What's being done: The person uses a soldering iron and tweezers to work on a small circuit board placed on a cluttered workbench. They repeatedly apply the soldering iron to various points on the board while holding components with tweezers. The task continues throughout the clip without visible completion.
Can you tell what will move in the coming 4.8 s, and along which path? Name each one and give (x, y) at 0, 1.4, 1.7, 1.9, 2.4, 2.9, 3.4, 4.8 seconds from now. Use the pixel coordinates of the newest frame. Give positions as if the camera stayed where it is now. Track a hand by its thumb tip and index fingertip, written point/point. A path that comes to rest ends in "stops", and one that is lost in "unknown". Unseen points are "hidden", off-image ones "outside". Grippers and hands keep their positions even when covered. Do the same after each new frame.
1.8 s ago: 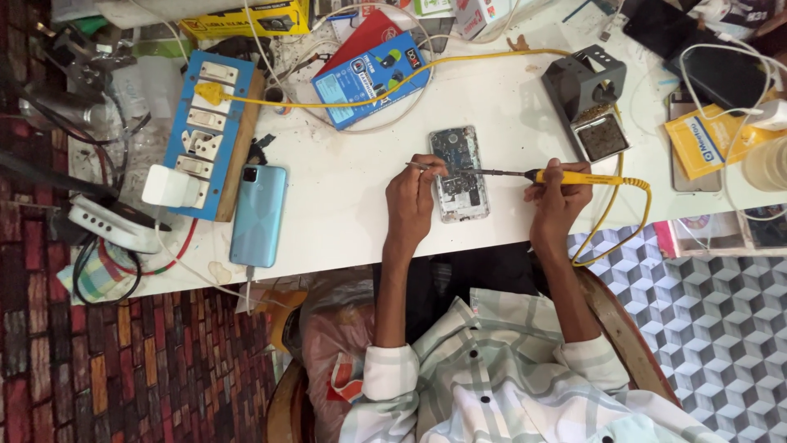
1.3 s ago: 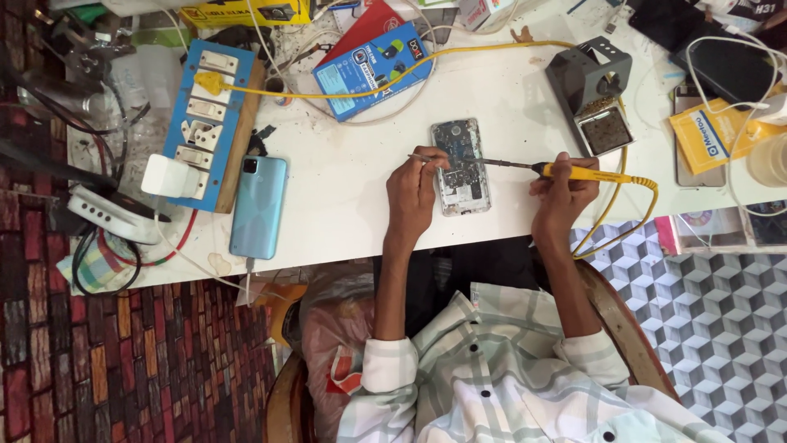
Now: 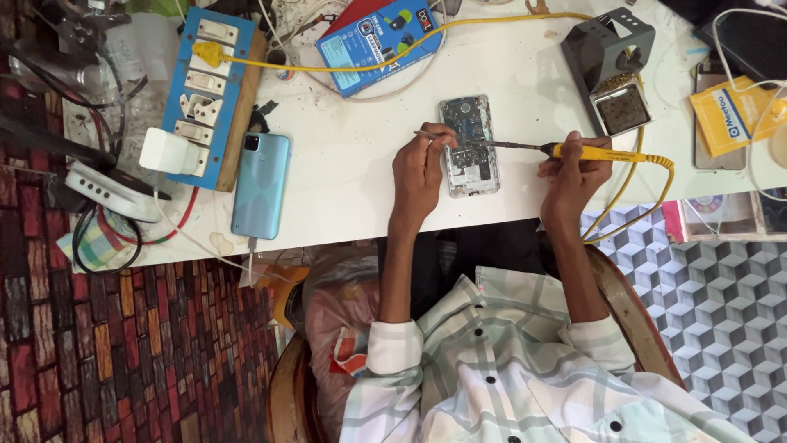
left hand: (441, 135)/(448, 143) (441, 131)/(450, 139) (440, 133)/(448, 143) (439, 132)/(446, 141) (439, 130)/(450, 135) (438, 129)/(449, 134) (438, 130)/(448, 135) (430, 156)/(425, 133)

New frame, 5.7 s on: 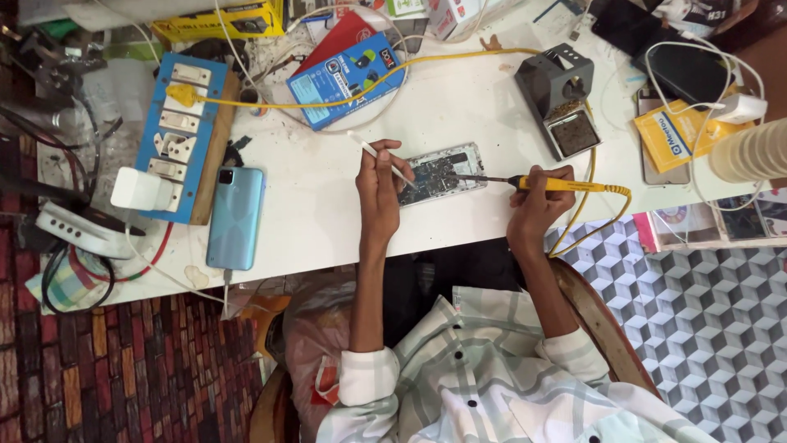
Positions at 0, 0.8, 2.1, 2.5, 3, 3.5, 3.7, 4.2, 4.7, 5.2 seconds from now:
metal tweezers: (384, 161) (400, 157) (388, 173) (392, 173) (391, 174) (390, 178) (389, 178) (397, 181) stops
left hand: (383, 152)/(401, 147) (408, 153)/(422, 150) (391, 167)/(408, 164) (398, 167)/(413, 168) (403, 171)/(412, 168) (399, 174)/(409, 169) (403, 175)/(410, 180) (411, 179)/(415, 188) (400, 178)/(408, 187) (401, 180)/(412, 189)

